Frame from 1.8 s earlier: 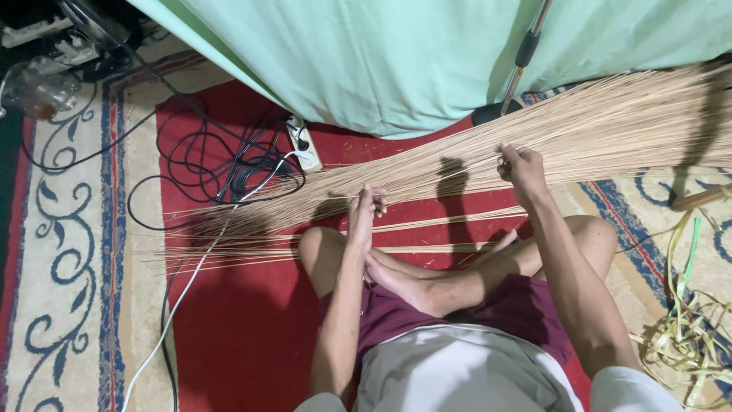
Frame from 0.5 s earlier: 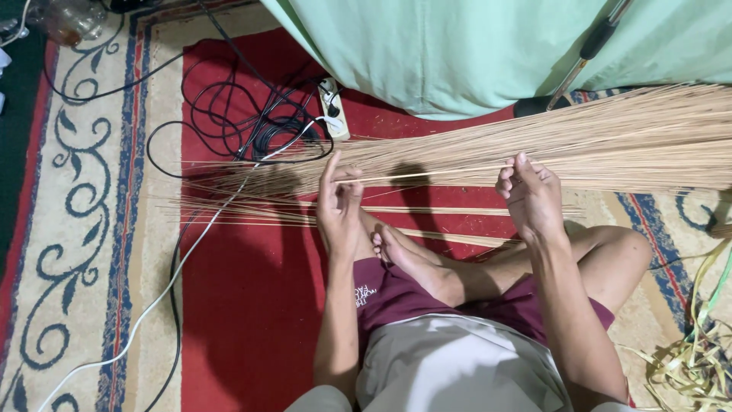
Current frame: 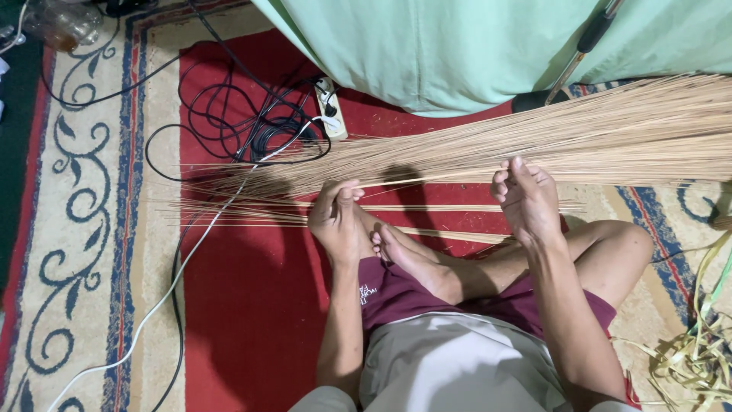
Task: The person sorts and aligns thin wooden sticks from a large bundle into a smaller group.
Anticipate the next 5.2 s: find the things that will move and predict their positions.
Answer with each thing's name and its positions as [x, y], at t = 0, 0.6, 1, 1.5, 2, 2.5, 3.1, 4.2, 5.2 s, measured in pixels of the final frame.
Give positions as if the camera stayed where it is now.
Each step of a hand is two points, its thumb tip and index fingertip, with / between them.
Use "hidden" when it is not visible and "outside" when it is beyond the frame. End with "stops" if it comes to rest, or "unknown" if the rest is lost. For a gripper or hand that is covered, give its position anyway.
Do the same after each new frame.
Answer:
long thin wooden stick: [480, 173] [477, 187] [480, 186] [483, 181] [487, 180] [487, 179] [482, 185] [464, 203] [456, 210]
left hand: [346, 185]/[355, 180] [405, 198]/[410, 195] [400, 193]/[405, 197] [418, 205]/[420, 207] [435, 184]/[437, 184] [407, 190]/[403, 166] [406, 200]/[419, 197] [437, 210]/[447, 205] [393, 209]/[421, 216]
right hand: [517, 158]/[504, 163] [506, 174]/[491, 178] [513, 172]/[498, 179] [524, 167]/[507, 174] [521, 167]/[505, 173] [526, 163]/[509, 169] [515, 168]/[500, 175] [483, 189]/[466, 195] [487, 204]/[470, 205]

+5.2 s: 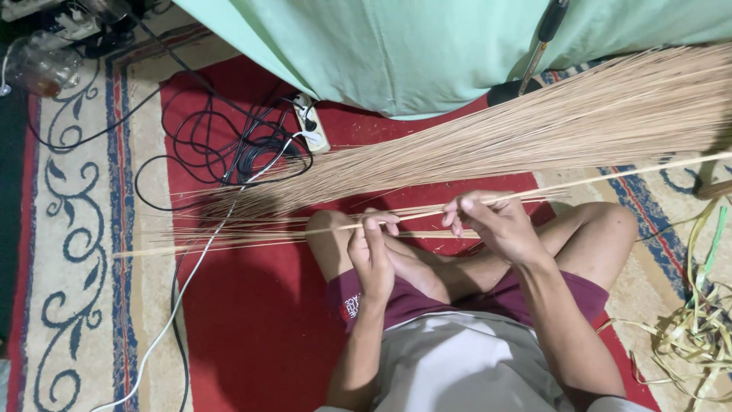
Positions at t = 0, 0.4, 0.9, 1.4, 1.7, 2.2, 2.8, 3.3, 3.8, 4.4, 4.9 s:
left hand: [370, 219]/[399, 222] [372, 217]/[399, 222] [387, 219]/[413, 219] [389, 216]/[412, 214] [402, 218]/[426, 219] [390, 212]/[412, 213] [386, 211]/[413, 211] [400, 213]/[424, 214] [390, 210]/[410, 213] [419, 219]/[425, 218] [418, 223]/[423, 226]
right hand: [463, 203]/[446, 206] [469, 212]/[452, 214] [483, 210]/[470, 200] [502, 203]/[493, 188] [492, 205]/[483, 190] [508, 199]/[497, 186] [504, 198]/[496, 179] [483, 206]/[477, 188] [482, 211]/[474, 201] [472, 215]/[464, 211] [450, 230]/[445, 225]

